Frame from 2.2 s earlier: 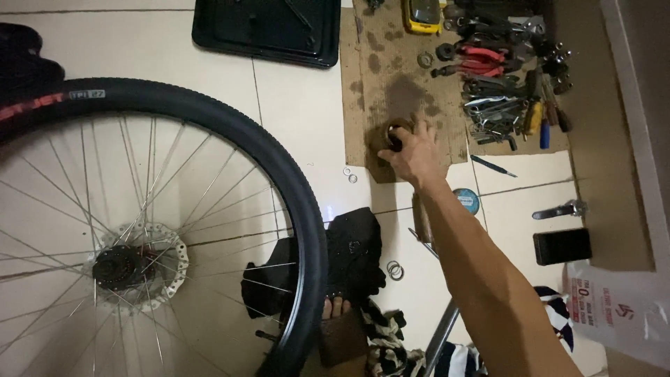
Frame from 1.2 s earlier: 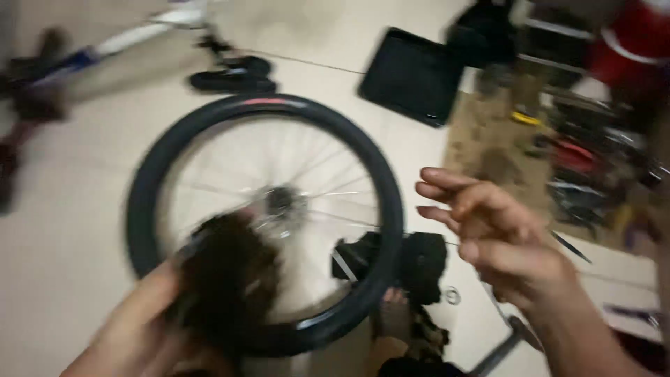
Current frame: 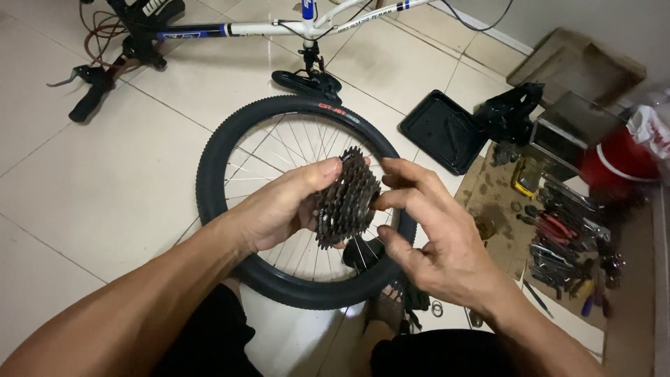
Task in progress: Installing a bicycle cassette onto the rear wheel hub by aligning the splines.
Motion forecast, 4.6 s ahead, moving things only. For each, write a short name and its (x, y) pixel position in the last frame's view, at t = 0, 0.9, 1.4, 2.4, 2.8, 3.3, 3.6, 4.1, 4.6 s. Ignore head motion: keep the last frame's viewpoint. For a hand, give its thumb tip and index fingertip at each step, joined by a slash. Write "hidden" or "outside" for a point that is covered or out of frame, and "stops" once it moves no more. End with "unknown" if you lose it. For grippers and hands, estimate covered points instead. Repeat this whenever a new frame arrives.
dark multi-sprocket bicycle cassette: (345, 199) (355, 197) (369, 204) (352, 194) (362, 208) (349, 196) (364, 195) (388, 205) (383, 221)
left hand: (340, 162)/(368, 185) (347, 186)/(361, 144) (367, 259)/(374, 148) (349, 216)/(352, 138) (360, 263)/(373, 158) (345, 207)/(351, 140) (358, 212)/(360, 137) (378, 245)/(378, 149) (353, 181)/(391, 195)
right hand: (383, 232)/(377, 208) (374, 244)/(369, 215) (410, 252)/(395, 219) (390, 228)/(373, 205) (384, 250)/(371, 232) (399, 231)/(416, 166) (359, 251)/(417, 152) (363, 256)/(429, 148) (368, 263)/(434, 191)

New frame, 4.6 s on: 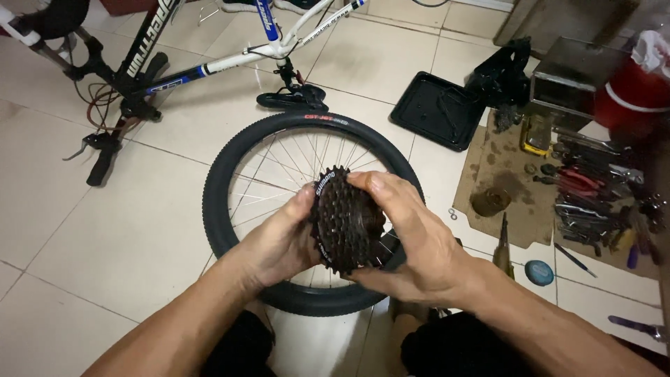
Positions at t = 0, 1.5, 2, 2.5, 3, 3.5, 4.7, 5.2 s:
dark multi-sprocket bicycle cassette: (348, 221) (324, 204) (331, 207) (335, 206) (340, 220) (344, 224) (336, 217) (337, 216)
left hand: (310, 190)/(360, 192) (292, 200)/(333, 153) (302, 203)/(340, 159) (327, 226)/(330, 150) (350, 278)/(340, 169) (353, 280)/(344, 175) (273, 176)/(360, 196) (302, 211)/(367, 189)
right hand: (344, 264)/(374, 184) (368, 268)/(367, 216) (350, 269)/(360, 213) (338, 268)/(349, 210) (362, 267)/(358, 234) (388, 248)/(378, 224) (350, 255)/(382, 144) (346, 248)/(372, 153)

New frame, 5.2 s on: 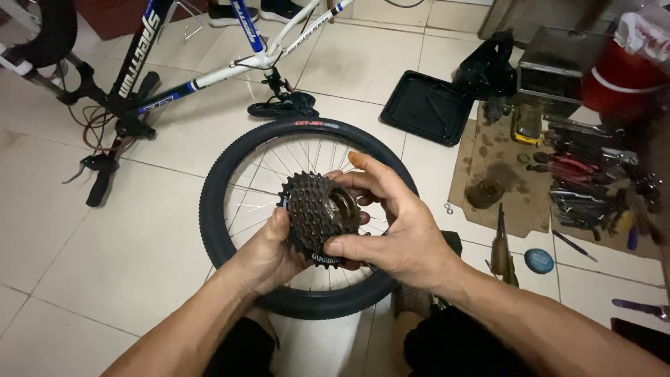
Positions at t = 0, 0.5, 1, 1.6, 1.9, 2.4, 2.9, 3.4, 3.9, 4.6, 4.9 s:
dark multi-sprocket bicycle cassette: (319, 219) (303, 215) (316, 237) (297, 228) (308, 232) (307, 225) (305, 215) (311, 225) (279, 219) (290, 241) (296, 244)
left hand: (281, 215)/(350, 191) (237, 163)/(347, 202) (268, 173)/(351, 221) (249, 166)/(339, 210) (263, 171)/(348, 223) (272, 178)/(341, 218) (306, 232)/(318, 173) (326, 274)/(304, 163) (224, 175)/(322, 194) (230, 171)/(340, 216) (242, 168)/(331, 222)
right hand: (329, 249)/(351, 155) (352, 262)/(338, 177) (360, 277)/(330, 213) (375, 280)/(347, 200) (352, 283)/(324, 213) (331, 272)/(324, 211) (338, 254)/(331, 216) (363, 268)/(342, 238) (350, 250)/(342, 193) (339, 291)/(313, 223) (338, 293)/(316, 225)

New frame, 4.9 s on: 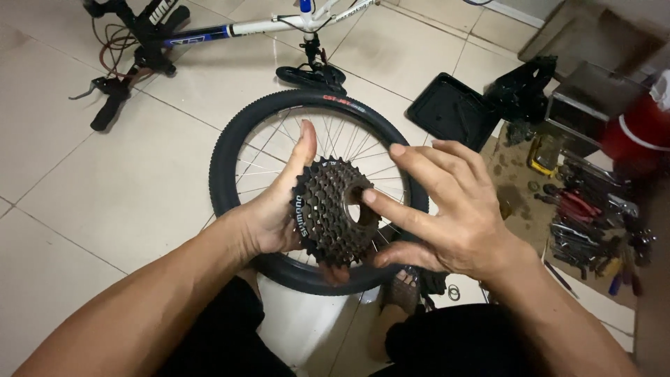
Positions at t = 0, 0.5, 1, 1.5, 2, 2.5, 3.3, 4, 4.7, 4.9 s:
dark multi-sprocket bicycle cassette: (335, 212) (339, 215) (341, 205) (348, 191) (350, 193) (320, 188) (330, 188) (333, 181) stops
left hand: (301, 120)/(372, 198) (314, 129)/(381, 218) (324, 137)/(376, 196) (357, 205)/(362, 144) (364, 244)/(367, 154) (286, 117)/(360, 168) (311, 136)/(361, 178) (340, 200)/(345, 126) (331, 179)/(348, 128) (334, 179)/(347, 128)
right hand: (374, 268)/(369, 195) (369, 245)/(361, 196) (367, 231)/(371, 202) (378, 233)/(366, 209) (403, 232)/(387, 206) (375, 244)/(371, 179) (349, 245)/(353, 194) (359, 231)/(356, 179) (345, 262)/(383, 167) (343, 260)/(376, 167)

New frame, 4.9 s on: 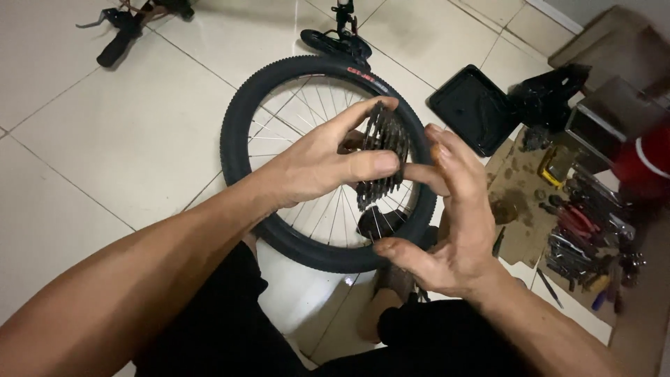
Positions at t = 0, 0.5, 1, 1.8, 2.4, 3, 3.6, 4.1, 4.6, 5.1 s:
dark multi-sprocket bicycle cassette: (383, 155) (385, 158) (368, 147) (360, 150) (384, 162) (395, 172) (393, 185) (409, 186) (428, 186) (439, 180)
left hand: (393, 157)/(398, 104) (393, 165)/(403, 107) (360, 99)/(397, 110) (336, 82)/(406, 112) (388, 147)/(406, 112) (398, 244)/(425, 123) (402, 249)/(431, 141) (406, 269)/(430, 124) (400, 254)/(414, 112) (417, 246)/(420, 114)
right hand: (380, 244)/(441, 151) (385, 250)/(437, 141) (476, 200)/(499, 107) (463, 224)/(522, 122) (399, 257)/(468, 142) (530, 135)/(454, 131) (427, 176)/(399, 155) (443, 189)/(417, 163) (458, 187)/(434, 177) (470, 179)/(438, 169)

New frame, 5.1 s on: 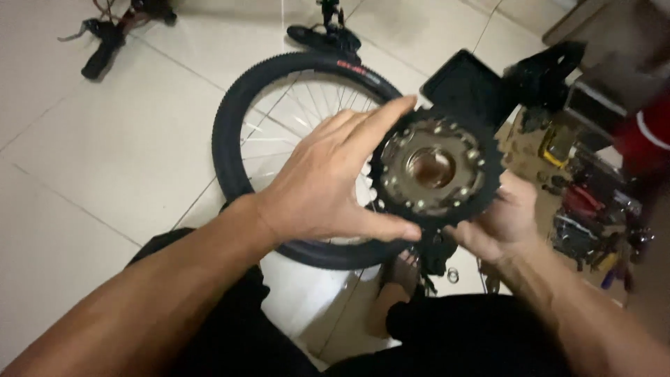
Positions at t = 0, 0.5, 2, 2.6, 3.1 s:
dark multi-sprocket bicycle cassette: (434, 168) (479, 130) (602, 148) (658, 218) (669, 263)
left hand: (417, 237)/(411, 99) (380, 141)/(352, 74) (361, 131)/(352, 84) (352, 131)/(336, 80) (352, 137)/(334, 90)
right hand: (467, 164)/(433, 156) (501, 154)/(500, 140) (651, 177)/(616, 130) outside outside

